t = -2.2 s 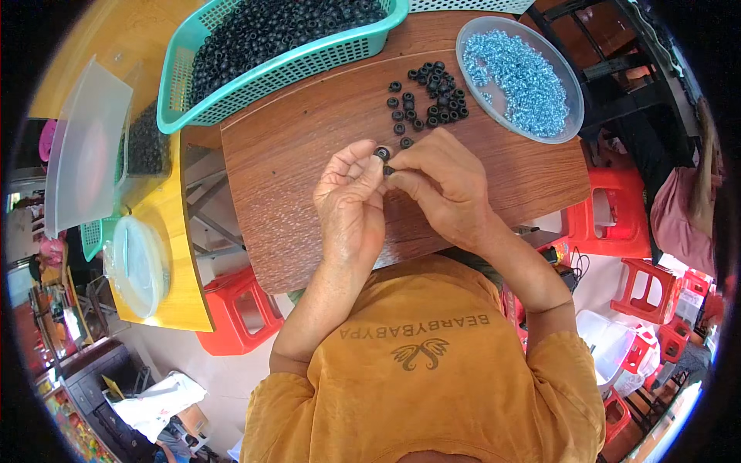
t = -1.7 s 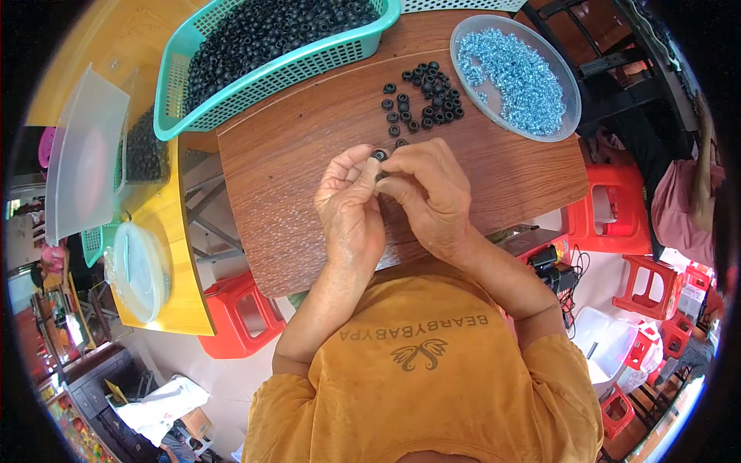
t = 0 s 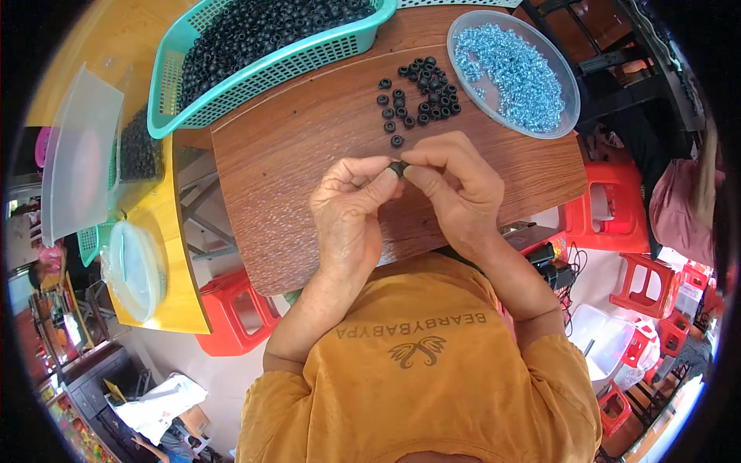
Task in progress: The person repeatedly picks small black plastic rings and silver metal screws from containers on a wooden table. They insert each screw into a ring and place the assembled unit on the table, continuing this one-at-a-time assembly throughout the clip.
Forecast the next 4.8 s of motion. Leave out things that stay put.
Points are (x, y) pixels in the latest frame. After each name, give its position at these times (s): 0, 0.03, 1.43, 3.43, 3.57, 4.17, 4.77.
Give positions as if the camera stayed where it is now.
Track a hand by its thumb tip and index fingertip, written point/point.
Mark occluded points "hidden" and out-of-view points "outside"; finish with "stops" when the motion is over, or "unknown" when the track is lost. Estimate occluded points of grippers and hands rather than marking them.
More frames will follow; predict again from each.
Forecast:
black plastic ring: hidden hidden hidden hidden hidden (412, 86) (406, 129)
left hand: (390, 174)/(383, 164) (390, 173)/(383, 164) (377, 171)/(380, 161) (408, 88)/(421, 84) (407, 89)/(417, 85) (406, 81)/(406, 71) (405, 142)/(398, 121)
right hand: (412, 174)/(414, 160) (413, 174)/(414, 159) (400, 175)/(412, 153) (501, 76)/(502, 69) (507, 90)/(510, 83) (482, 129)/(485, 115) (415, 141)/(420, 126)

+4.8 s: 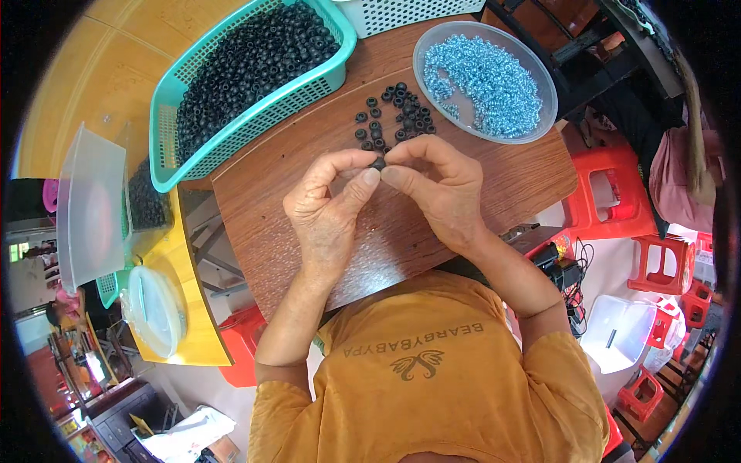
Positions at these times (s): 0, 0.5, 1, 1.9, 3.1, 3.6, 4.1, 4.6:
black plastic ring: (377, 164) (379, 175) (353, 174) (384, 192) (387, 197) (390, 195) stops
left hand: (378, 176)/(369, 158) (380, 186)/(373, 166) (345, 178)/(345, 166) (371, 193)/(375, 181) (376, 196)/(381, 185) (379, 195)/(382, 184) stops
right hand: (388, 174)/(390, 158) (392, 186)/(394, 169) (394, 204)/(396, 201) (466, 93)/(463, 83) (457, 79)/(445, 76) (457, 79)/(456, 76) (470, 95)/(465, 90) (467, 99)/(476, 104)

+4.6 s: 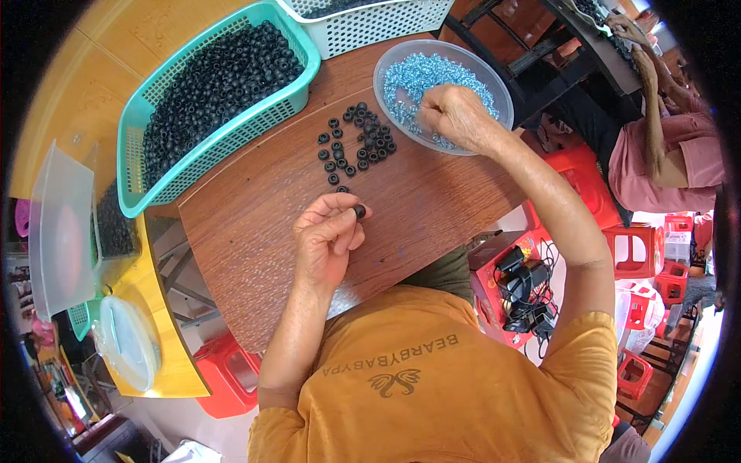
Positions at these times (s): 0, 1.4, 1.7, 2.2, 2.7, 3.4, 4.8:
black plastic ring: (359, 211) (358, 215) (339, 202) (316, 195) (318, 197) (336, 211) (349, 213)
small black plastic cap: hidden hidden hidden (325, 223) (332, 219) (344, 212) hidden
left hand: (348, 213)/(352, 200) (360, 222)/(356, 207) (331, 204)/(337, 191) (310, 201)/(315, 188) (312, 202)/(317, 187) (333, 220)/(324, 203) (347, 219)/(341, 208)
right hand: (426, 115)/(435, 119) (367, 213)/(387, 223) (367, 202)/(376, 204) (340, 224)/(336, 214) (332, 222)/(329, 215) (355, 216)/(352, 205) (367, 212)/(362, 206)

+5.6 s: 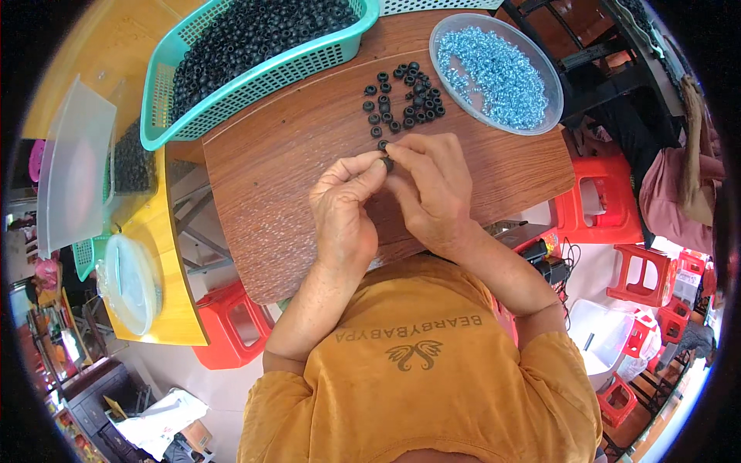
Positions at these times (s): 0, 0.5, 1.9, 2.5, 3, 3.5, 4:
black plastic ring: (370, 90) (370, 90) (370, 90) (371, 100) (372, 110) (378, 137) (382, 146)
left hand: (374, 165)/(377, 157) (380, 171)/(378, 159) (354, 96)/(353, 82) (373, 93)/(375, 84) (367, 107)/(365, 99) (376, 138)/(367, 121) (387, 153)/(377, 133)
right hand: (396, 174)/(397, 150) (398, 171)/(399, 155) outside (456, 46)/(451, 36) (389, 127)/(392, 102) (393, 150)/(397, 132) (400, 157)/(407, 143)

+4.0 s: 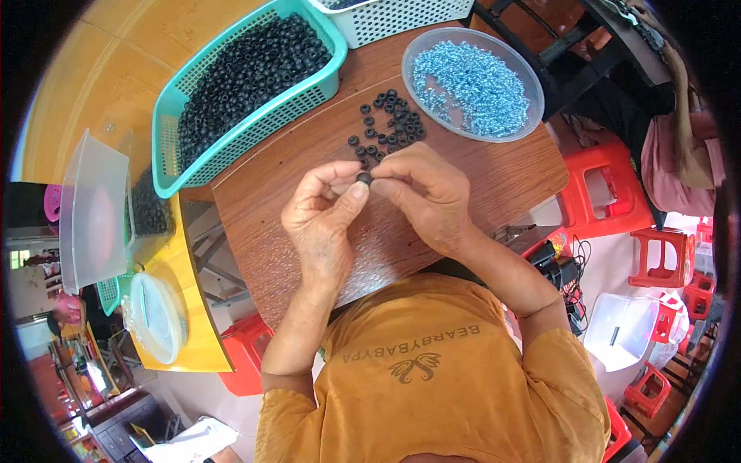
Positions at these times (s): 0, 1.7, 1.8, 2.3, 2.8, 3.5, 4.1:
black plastic ring: (364, 178) (383, 194) stops
small silver screw: hidden hidden hidden hidden (411, 155) (397, 173) (396, 174)
left hand: (368, 185)/(357, 168) (372, 194)/(379, 181) (373, 196)/(380, 182) (375, 195)/(382, 183) (378, 194)/(384, 182) (370, 194)/(377, 180) (374, 196)/(379, 183)
right hand: (381, 186)/(384, 172) (479, 103)/(474, 99) (473, 104)/(467, 101) (462, 108)/(466, 104) (429, 154)/(426, 142) (410, 181)/(410, 172) (463, 106)/(456, 103)

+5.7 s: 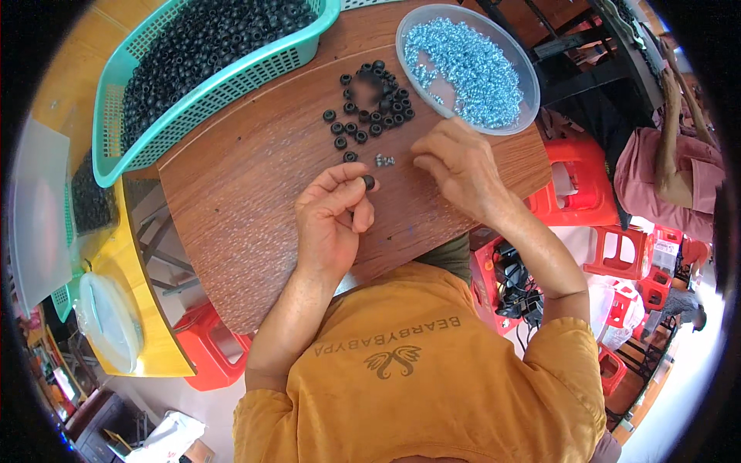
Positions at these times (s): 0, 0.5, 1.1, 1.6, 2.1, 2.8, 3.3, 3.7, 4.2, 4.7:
right hand: (425, 163)/(424, 155) (446, 82)/(435, 69) (437, 86)/(438, 75) (452, 75)/(452, 71) (440, 84)/(441, 76) (438, 122)/(438, 114) (461, 85)/(454, 75) (449, 91)/(446, 80) (452, 98)/(457, 92) (439, 146)/(434, 135)

